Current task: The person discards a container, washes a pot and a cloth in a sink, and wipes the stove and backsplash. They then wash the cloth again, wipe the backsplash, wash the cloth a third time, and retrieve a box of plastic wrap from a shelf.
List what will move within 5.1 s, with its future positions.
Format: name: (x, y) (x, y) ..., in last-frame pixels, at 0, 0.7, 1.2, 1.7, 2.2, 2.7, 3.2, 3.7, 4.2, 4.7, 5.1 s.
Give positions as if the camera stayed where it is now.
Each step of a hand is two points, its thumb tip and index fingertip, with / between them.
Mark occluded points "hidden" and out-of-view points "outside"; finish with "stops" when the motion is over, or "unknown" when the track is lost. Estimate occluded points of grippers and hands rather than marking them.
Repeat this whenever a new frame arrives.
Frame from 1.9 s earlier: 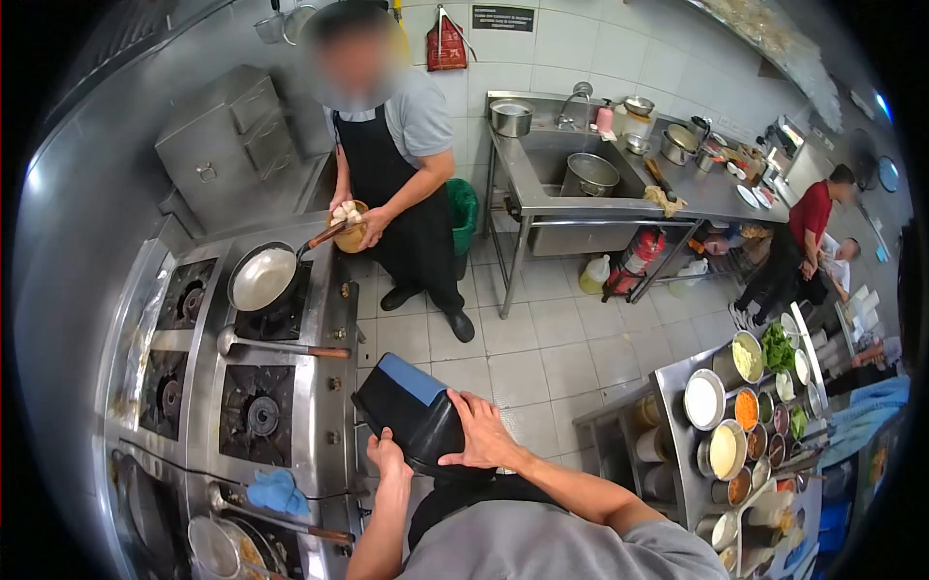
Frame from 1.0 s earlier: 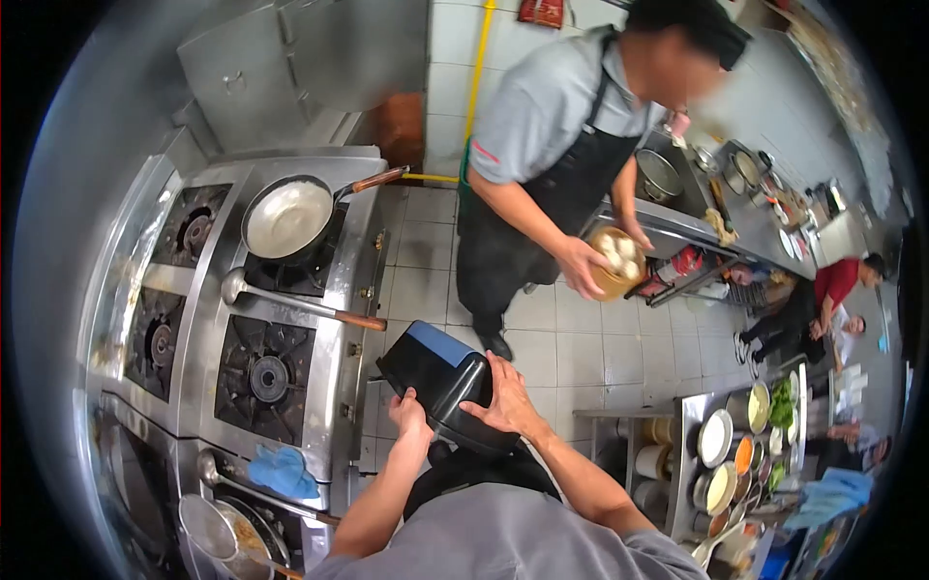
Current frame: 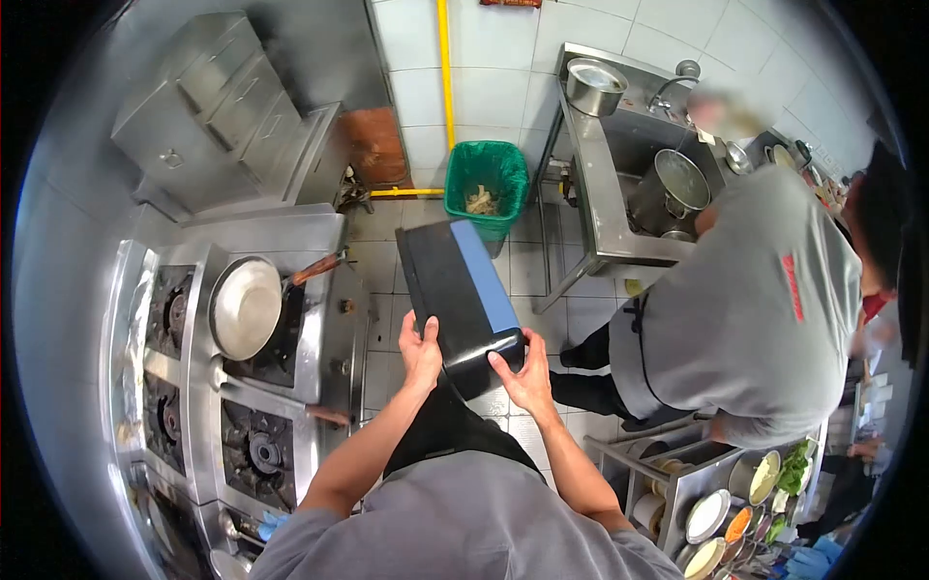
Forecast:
black bin lid with blue flap: (460, 304) (538, 217) (545, 198) (539, 187) (543, 185) (548, 184) (551, 180) (550, 169) stops
left hand: (432, 316)/(424, 307) (509, 170)/(509, 170) (521, 143)/(521, 147) (517, 128)/(520, 132) (525, 130)/(519, 136) (470, 161)/(459, 155) (457, 200)/(453, 194) (457, 190)/(448, 182) (406, 186)/(408, 187) (420, 162)/(423, 160) (381, 186)/(382, 184)
right hand: (494, 354)/(527, 327) (515, 207)/(556, 176) (532, 159)/(559, 132) (517, 131)/(537, 109) (525, 140)/(544, 127) (533, 159)/(542, 141) (534, 161)/(534, 145) (528, 152)/(544, 135) (517, 294)/(526, 302) (489, 373)/(488, 375) (543, 320)/(544, 325)

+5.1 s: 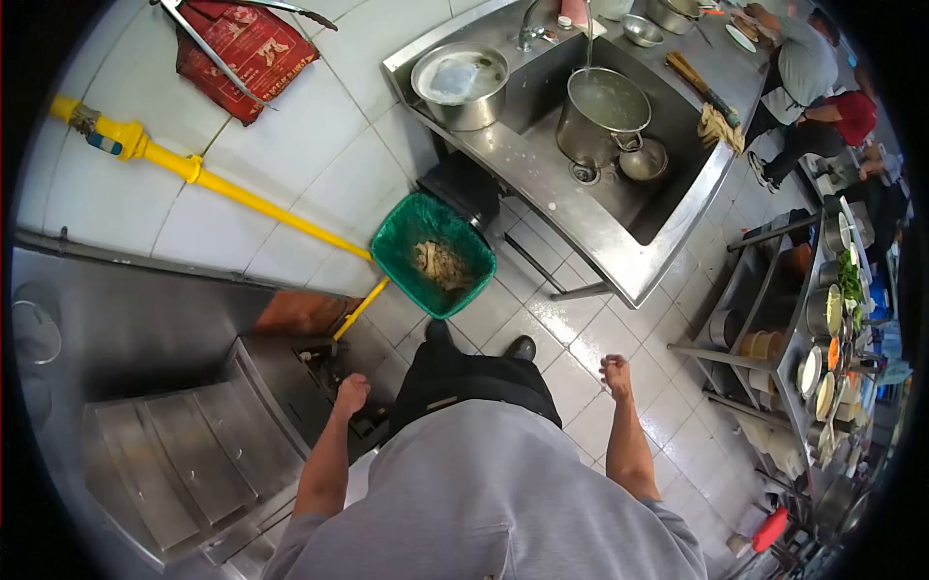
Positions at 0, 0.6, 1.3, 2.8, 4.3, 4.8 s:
left hand: (367, 382)/(364, 375) (400, 300)/(405, 302) (606, 331)/(606, 327) (555, 6)/(556, 12) (622, 120)/(616, 125) (707, 424)/(703, 425)
right hand: (603, 356)/(604, 354) (551, 489)/(551, 487) (586, 488)/(587, 488) (700, 122)/(695, 119) (542, 41)/(544, 45) (544, 65)/(541, 62)

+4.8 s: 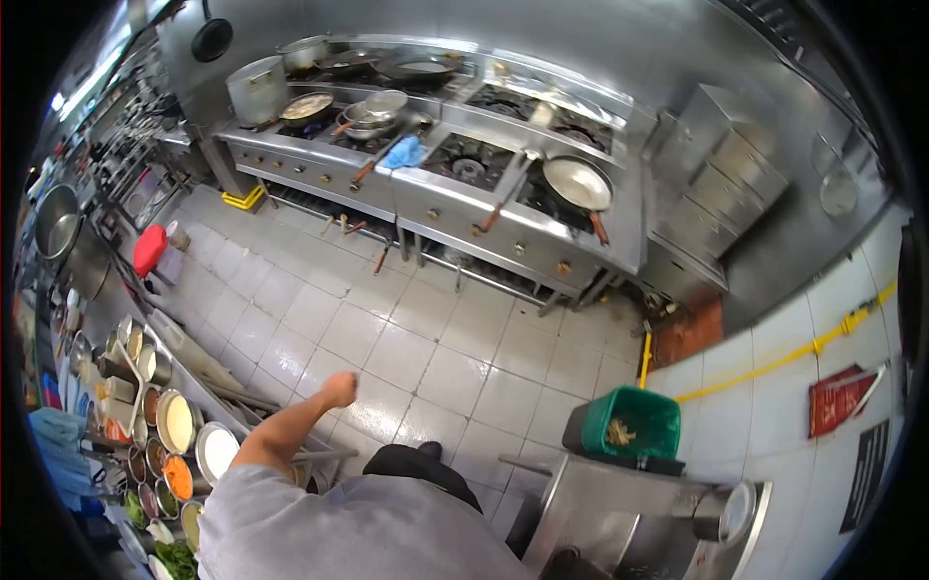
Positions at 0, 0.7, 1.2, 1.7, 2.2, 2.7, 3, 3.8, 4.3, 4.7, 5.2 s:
silver frying pan with wooden handle: (578, 183) (578, 183) (578, 183) (559, 152) (469, 139) (467, 131) (468, 142) stops
steel ladle with wooden handle: (507, 191) (507, 191) (507, 191) (507, 191) (507, 191) (526, 192) (587, 208) (624, 188) stops
left hand: (367, 386)/(368, 384) (324, 371)/(324, 371) (360, 299)/(357, 301) (360, 280)/(359, 283) (427, 157)/(434, 170) (404, 152)/(411, 161) (392, 167)/(398, 181) (405, 252)/(402, 256) (429, 242)/(427, 250) (446, 242)/(443, 250) (442, 252)/(440, 259)
right hand: (682, 578)/outside (707, 507)/(709, 511) (627, 243)/(630, 246) (553, 187)/(558, 186) (438, 159)/(439, 165) (514, 219)/(522, 218) (570, 240)/(573, 240) (627, 143)/(633, 141) (627, 104)/(630, 110) (625, 104)/(626, 108) (616, 97)/(618, 100)

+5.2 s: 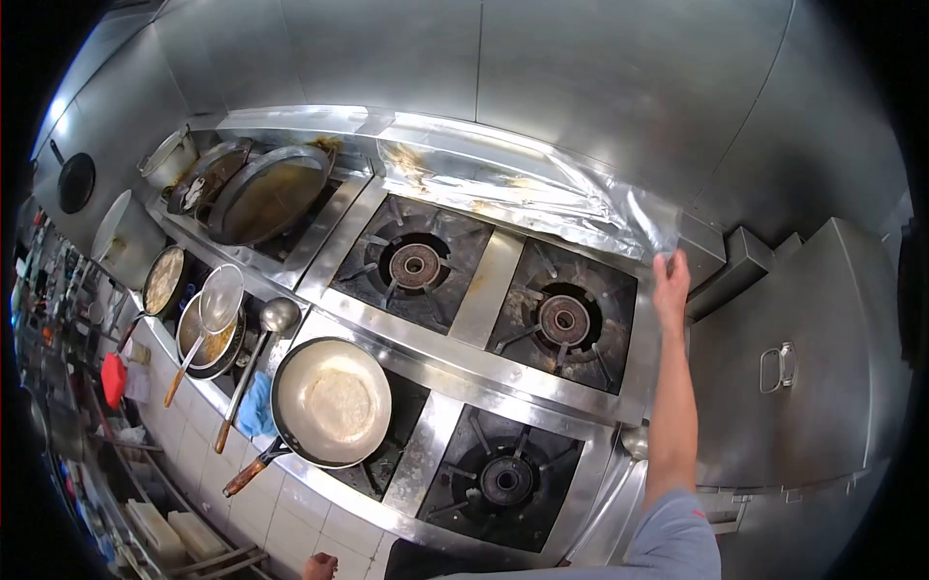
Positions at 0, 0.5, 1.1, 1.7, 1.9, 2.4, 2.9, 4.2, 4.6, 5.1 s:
sheet of aluminum foil: (534, 186) (484, 306) (481, 415) (561, 541) (552, 560) outside outside outside stops
left hand: (332, 556)/(333, 560) (345, 549)/(345, 551) (454, 441)/(501, 425) outside outside outside unknown
right hand: (658, 252)/(661, 255) (565, 418)/(557, 414) outside outside outside outside unknown

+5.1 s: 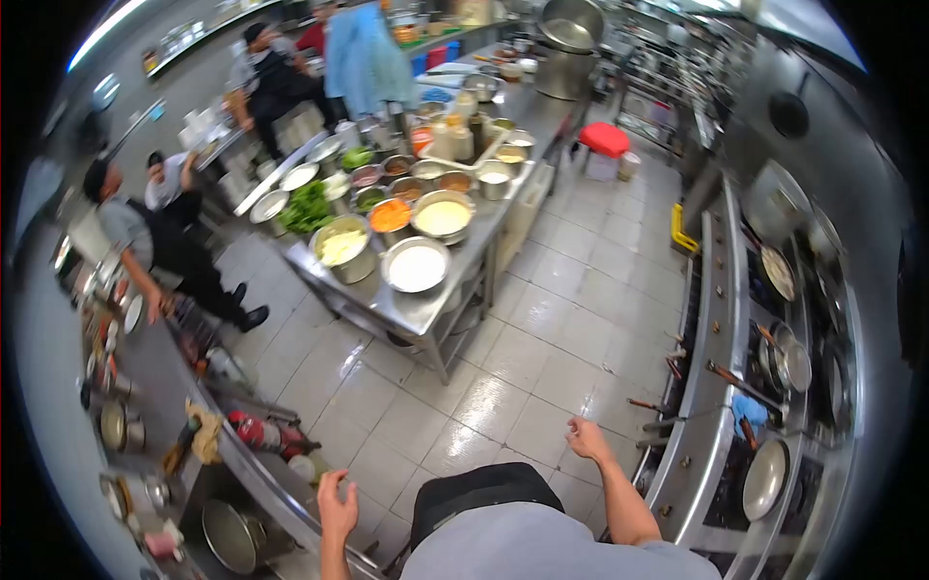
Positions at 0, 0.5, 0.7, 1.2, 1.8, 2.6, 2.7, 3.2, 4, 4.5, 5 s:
blue cloth: (749, 415) (749, 415) (749, 415) (752, 418) (789, 406) (552, 489) (522, 502) (344, 554) (221, 574) (249, 540) (238, 552)
left hand: (351, 486)/(344, 475) (375, 440)/(375, 442) (407, 395)/(407, 398) (513, 336)/(513, 336) (592, 327)/(593, 325) (589, 493)/(608, 517) (552, 511)/(557, 539) outside outside (236, 568)/(239, 564) (238, 567)/(240, 559)
right hand: (565, 435)/(568, 425) (579, 521)/(578, 525) (613, 501)/(615, 502) (751, 383)/(750, 393) (814, 406)/(817, 413) (578, 504)/(601, 511) (531, 524)/(553, 537) (308, 552)/(301, 554) (177, 523)/(168, 527) (233, 533)/(228, 534) (222, 567)/(226, 561)

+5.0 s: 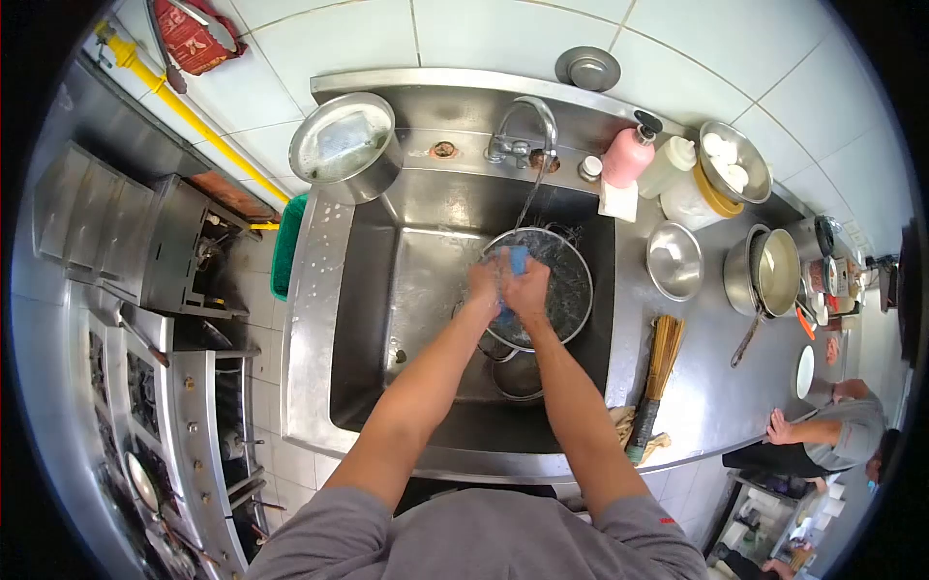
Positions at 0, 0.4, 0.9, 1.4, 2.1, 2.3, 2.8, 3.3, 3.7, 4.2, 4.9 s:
blue cloth: (515, 267) (517, 270) (519, 216) (510, 263) (527, 202) (522, 213) (544, 239) (516, 348) (386, 423) (258, 481) (155, 528)
left hand: (498, 251)/(506, 262) (505, 233)/(505, 231) (510, 196)/(525, 198) (514, 229)/(507, 227) (499, 163)/(528, 171) (509, 175)/(534, 199) (528, 219)/(519, 222) (539, 363)/(543, 356) (513, 406)/(513, 399) (264, 497)/(255, 486) (169, 542)/(171, 534)
right hand: (507, 252)/(508, 263) (529, 253)/(533, 254) (520, 171)/(527, 199) (536, 257)/(542, 253) (532, 168)/(532, 173) (516, 185)/(527, 193) (557, 213)/(541, 219) (504, 304)/(495, 315) (472, 349)/(473, 355) (252, 475)/(246, 448) (125, 506)/(123, 503)

